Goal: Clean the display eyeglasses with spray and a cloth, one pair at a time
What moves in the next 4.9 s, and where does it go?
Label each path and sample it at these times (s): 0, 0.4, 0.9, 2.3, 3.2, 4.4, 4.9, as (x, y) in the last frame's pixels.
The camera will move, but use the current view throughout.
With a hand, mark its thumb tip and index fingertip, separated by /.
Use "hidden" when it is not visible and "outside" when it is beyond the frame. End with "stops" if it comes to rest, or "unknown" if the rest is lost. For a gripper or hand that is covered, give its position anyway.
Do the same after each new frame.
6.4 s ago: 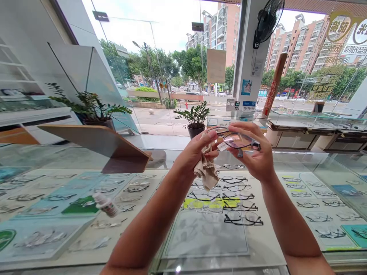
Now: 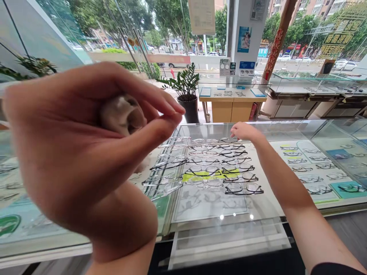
thin black round-rimmed eyeglasses: (230, 140) (228, 141) (227, 131) (225, 108) (238, 104) (243, 119) (266, 135)
beige cleaning cloth: hidden hidden hidden (188, 110) (161, 92) (172, 181) (200, 190)
right hand: (233, 130)/(231, 136) (226, 141)/(228, 138) (229, 127)/(229, 132) (227, 110)/(228, 111) (239, 104)/(245, 108) (247, 110)/(243, 114) (271, 130)/(267, 131)

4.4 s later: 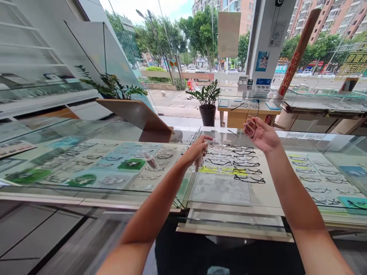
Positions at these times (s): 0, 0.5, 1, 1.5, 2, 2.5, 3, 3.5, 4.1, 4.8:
thin black round-rimmed eyeglasses: (251, 122) (266, 133) (273, 142) (270, 144) (252, 137) (244, 141) (232, 143) (227, 149) (234, 143) (283, 155)
beige cleaning cloth: (200, 159) (216, 170) (211, 171) stops
small white spray bottle: (150, 160) (150, 160) (168, 152) (184, 145) (199, 138) (214, 142) (213, 144) (215, 145) (220, 150) (174, 154)
left hand: (209, 148)/(213, 140) (221, 156)/(217, 151) (156, 155)/(134, 151) unknown
right hand: (255, 117)/(252, 120) (271, 132)/(270, 133) (277, 145)/(276, 147) (273, 145)/(272, 146) (250, 140)/(252, 140) (240, 141)/(243, 144) (230, 144)/(232, 147) (226, 151)/(228, 153) (232, 143)/(233, 145) (288, 152)/(284, 153)

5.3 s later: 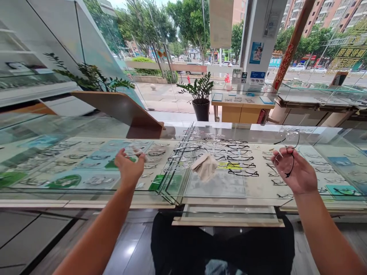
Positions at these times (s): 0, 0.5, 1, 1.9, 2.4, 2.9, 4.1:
thin black round-rimmed eyeglasses: (288, 151) (288, 154) (290, 154) (245, 128) (240, 133) (234, 134) (237, 134)
beige cleaning cloth: (204, 167) (204, 167) (204, 167) (207, 167) (220, 144) (217, 146) (225, 143)
white display case drawer with wooden edge: (228, 218) (226, 218) (228, 205) (228, 200) stops
left hand: (141, 154)/(117, 147) (202, 214)/(208, 182) (200, 192)/(200, 172) (206, 155)/(201, 157) (218, 132)/(219, 137) (216, 133)/(219, 138) (219, 136)/(214, 140)
right hand: (294, 152)/(292, 153) (294, 152)/(293, 154) (293, 152)/(292, 156) (246, 125)/(246, 128) (241, 129)/(240, 133) (233, 136)/(233, 139) (238, 134)/(238, 137)

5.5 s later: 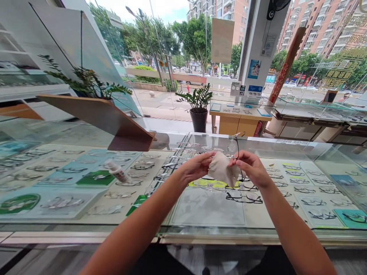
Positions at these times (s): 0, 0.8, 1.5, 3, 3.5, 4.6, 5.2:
thin black round-rimmed eyeglasses: (237, 157) (236, 155) (243, 148) (251, 108) (249, 110) (230, 109) (248, 111)
beige cleaning cloth: (223, 169) (219, 164) (216, 164) (236, 137) (233, 135) (223, 123) (234, 134)
left hand: (216, 153)/(216, 159) (213, 148)/(213, 147) (215, 147)/(208, 154) (246, 122)/(235, 133) (246, 128)/(241, 127) (236, 115)/(231, 120) (248, 130)/(245, 128)
right hand: (236, 160)/(235, 161) (235, 157)/(235, 160) (238, 147)/(240, 151) (250, 107)/(246, 115) (246, 107)/(242, 115) (240, 112)/(235, 112) (245, 109)/(237, 114)

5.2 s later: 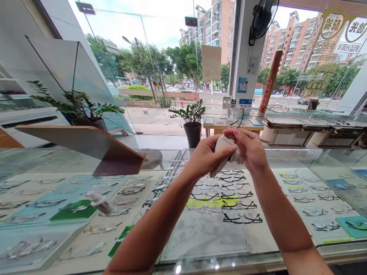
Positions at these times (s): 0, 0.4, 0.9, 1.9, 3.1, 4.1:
left hand: (239, 147)/(236, 144) (238, 144)/(235, 136) (233, 135)/(232, 143) (243, 153)/(238, 142) (233, 146)/(238, 149) (231, 134)/(232, 143)
right hand: (233, 128)/(227, 132) (233, 130)/(224, 134) (235, 130)/(223, 134) (237, 127)/(237, 134) (239, 129)/(238, 135) (233, 131)/(234, 136)

